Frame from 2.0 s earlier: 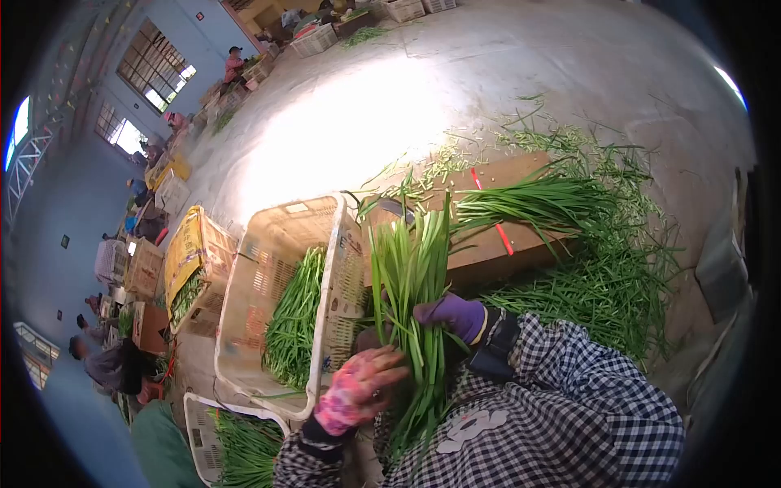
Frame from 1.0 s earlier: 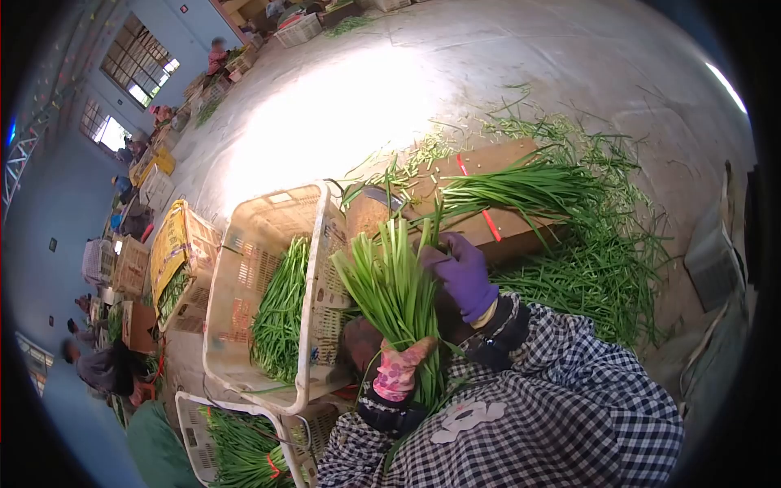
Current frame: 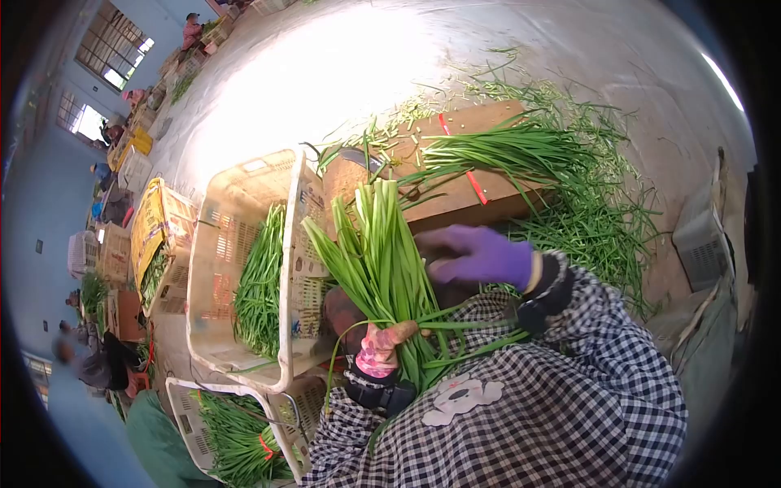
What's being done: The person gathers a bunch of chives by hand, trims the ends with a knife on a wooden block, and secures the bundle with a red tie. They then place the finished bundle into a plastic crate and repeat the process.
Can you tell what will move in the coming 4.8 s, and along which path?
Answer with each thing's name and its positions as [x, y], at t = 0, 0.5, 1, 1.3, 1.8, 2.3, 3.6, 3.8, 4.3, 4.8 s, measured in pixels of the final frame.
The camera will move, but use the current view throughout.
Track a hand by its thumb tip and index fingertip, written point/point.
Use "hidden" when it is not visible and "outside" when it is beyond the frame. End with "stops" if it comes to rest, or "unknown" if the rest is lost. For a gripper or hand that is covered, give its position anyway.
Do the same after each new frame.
bunch of green chives: [384, 274] [415, 264] [443, 269] [470, 276] [655, 205] [547, 255] [559, 244] [567, 237] [544, 238] [543, 233]
left hand: [404, 318]/[416, 302] [444, 320]/[441, 301] [456, 313]/[463, 301] [466, 333]/[466, 299] [414, 334]/[442, 276] [517, 247]/[524, 189] [516, 271]/[511, 238] [479, 270]/[470, 229] [515, 298]/[520, 294] [519, 294]/[521, 283]
right hand: [436, 266]/[425, 243] [465, 224]/[432, 199] [435, 252]/[393, 198] [478, 270]/[427, 230] [646, 176]/[642, 158] [554, 250]/[553, 229] [549, 245]/[530, 225] [540, 253]/[521, 235] [532, 290]/[527, 302] [541, 280]/[535, 291]

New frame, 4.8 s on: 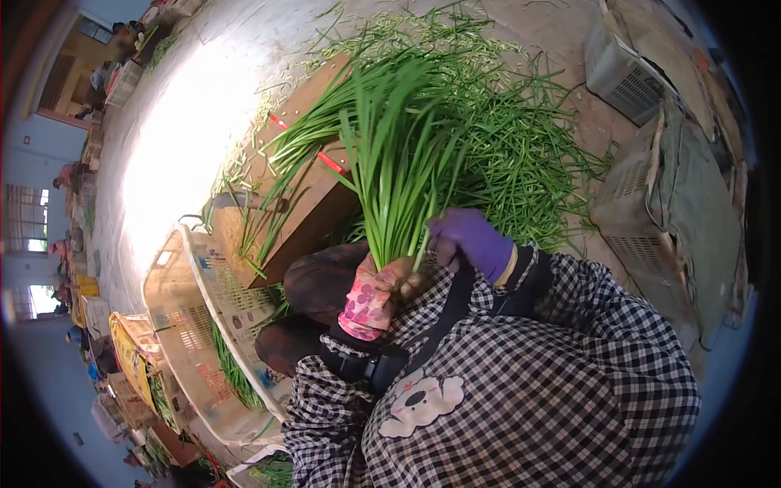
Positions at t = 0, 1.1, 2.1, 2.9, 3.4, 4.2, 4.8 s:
bunch of green chives: [400, 177] [378, 169] [350, 277] [385, 255] [317, 292] [323, 135] [294, 151]
left hand: [406, 265]/[410, 245] [383, 273]/[386, 262] [339, 354]/[349, 348] [341, 346]/[350, 336] [273, 324]/[284, 314] [314, 163]/[290, 138] [183, 237]/[168, 209]
right hand: [434, 228]/[437, 242] [509, 144]/[491, 145] [446, 136]/[432, 127] [332, 391]/[259, 363] [333, 274]/[309, 258] [320, 137]/[304, 121] [304, 159]/[276, 125]

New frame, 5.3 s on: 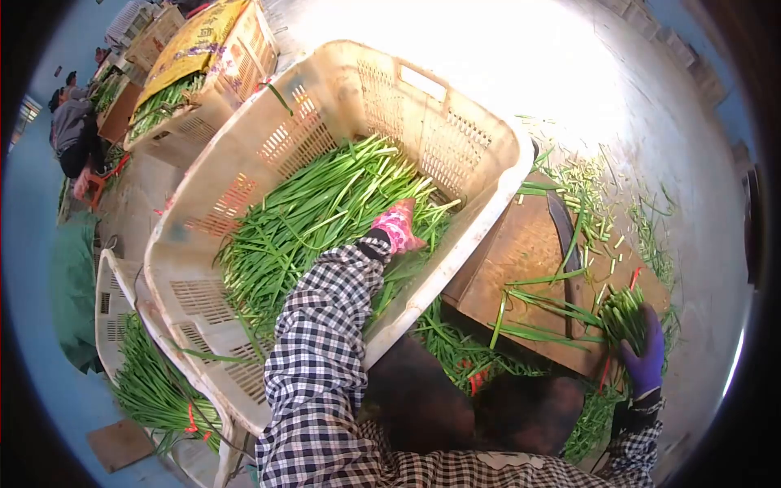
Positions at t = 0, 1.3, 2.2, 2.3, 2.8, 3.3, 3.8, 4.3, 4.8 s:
bunch of green chives: hidden [373, 216] [409, 209] [409, 210] [400, 196] [361, 210] [346, 216] [343, 221] [365, 209]
left hand: [423, 243]/[410, 200] [370, 268]/[369, 237] [406, 188]/[390, 156] [406, 186]/[382, 159] [410, 202]/[397, 178] [390, 237]/[392, 209] [394, 232]/[399, 198] [399, 254]/[403, 240] [384, 247]/[386, 224]
right hand: [624, 344]/[648, 306] [611, 339]/[623, 307] [611, 331]/[617, 305] [609, 333]/[616, 306] [607, 327]/[607, 301] [439, 213]/[431, 160] [424, 231]/[411, 200] [417, 224]/[419, 207] [445, 206]/[446, 196]

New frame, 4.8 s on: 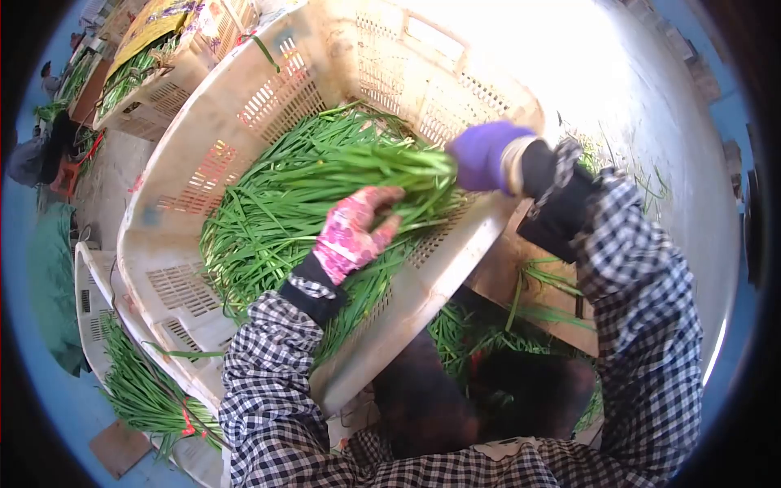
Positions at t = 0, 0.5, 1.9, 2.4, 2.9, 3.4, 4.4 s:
bunch of green chives: [372, 177] [477, 289] [669, 408] [633, 333] [472, 266] [467, 248] [515, 312]
knife with wooden handle: [585, 219] [585, 219] [585, 219] [585, 219] [585, 219] [585, 245] [583, 185]
left hand: [396, 223]/[398, 195] [498, 321]/[527, 223] [669, 416]/[701, 321] [618, 320]/[633, 268] [527, 264]/[524, 232] [521, 258]/[515, 232] [515, 287]/[445, 183]
right hand: [468, 177]/[466, 165] [564, 291]/[546, 265] [718, 347]/[735, 331] [697, 279]/[698, 254] [583, 247]/[598, 223] [589, 298]/[594, 275] [589, 230]/[594, 205]

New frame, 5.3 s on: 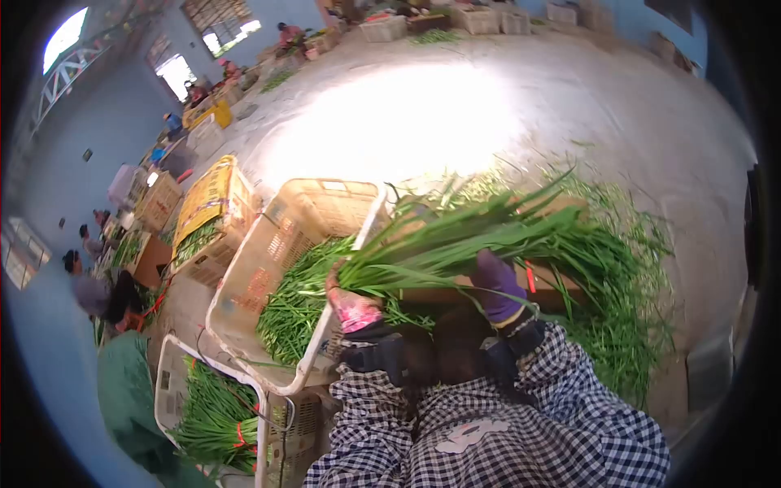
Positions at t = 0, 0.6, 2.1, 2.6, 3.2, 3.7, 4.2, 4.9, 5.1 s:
bunch of green chives: [451, 242] [417, 222] [294, 280] [316, 293] [297, 334] [313, 320] [342, 301] [354, 328] [342, 334]
left hand: [334, 263]/[343, 255] [386, 276]/[381, 263] [251, 248]/[259, 253] [262, 266]/[265, 282] [265, 301]/[267, 299] [270, 288]/[283, 279] [317, 269]/[328, 269] [354, 325]/[364, 319] [336, 320]/[346, 323]
right hand: [468, 266]/[474, 242] [407, 173]/[401, 168] [545, 370]/[549, 360] [444, 336]/[446, 324] [453, 314]/[449, 299] [416, 324]/[410, 312] [412, 280]/[406, 269] [360, 311]/[336, 298] [400, 264]/[383, 243]

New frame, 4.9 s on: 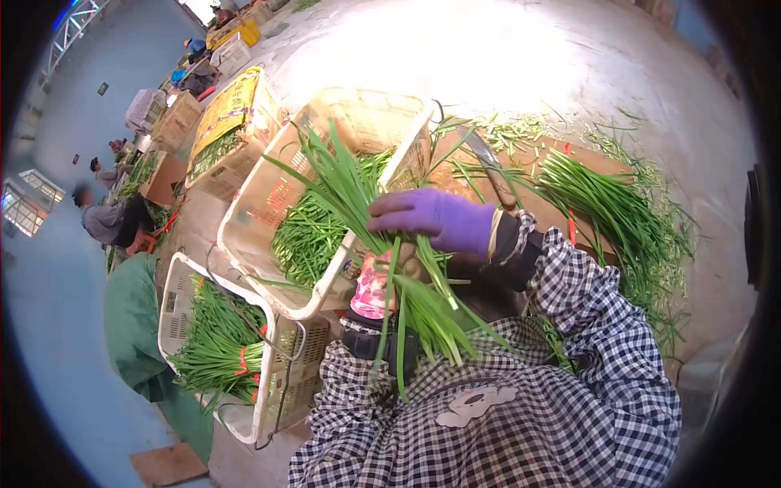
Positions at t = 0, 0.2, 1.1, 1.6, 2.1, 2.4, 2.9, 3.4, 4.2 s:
bunch of green chives: [388, 256] [375, 262] [354, 274] [343, 277] [378, 301] [402, 312] [398, 307] [441, 310] [462, 321]
left hand: [389, 253]/[401, 247] [369, 245]/[380, 250] [330, 245]/[336, 231] [320, 251]/[324, 235] [249, 314]/[239, 306] [361, 330]/[339, 300] [405, 335]/[411, 318] [450, 336]/[447, 311] [458, 330]/[470, 323]
right hand: [404, 238]/[378, 220] [453, 190]/[436, 164] [435, 294]/[431, 285] [420, 322]/[408, 328] [466, 308]/[473, 299] [457, 323]/[466, 316] [568, 333]/[572, 329] [468, 334]/[468, 325] [505, 288]/[497, 288]

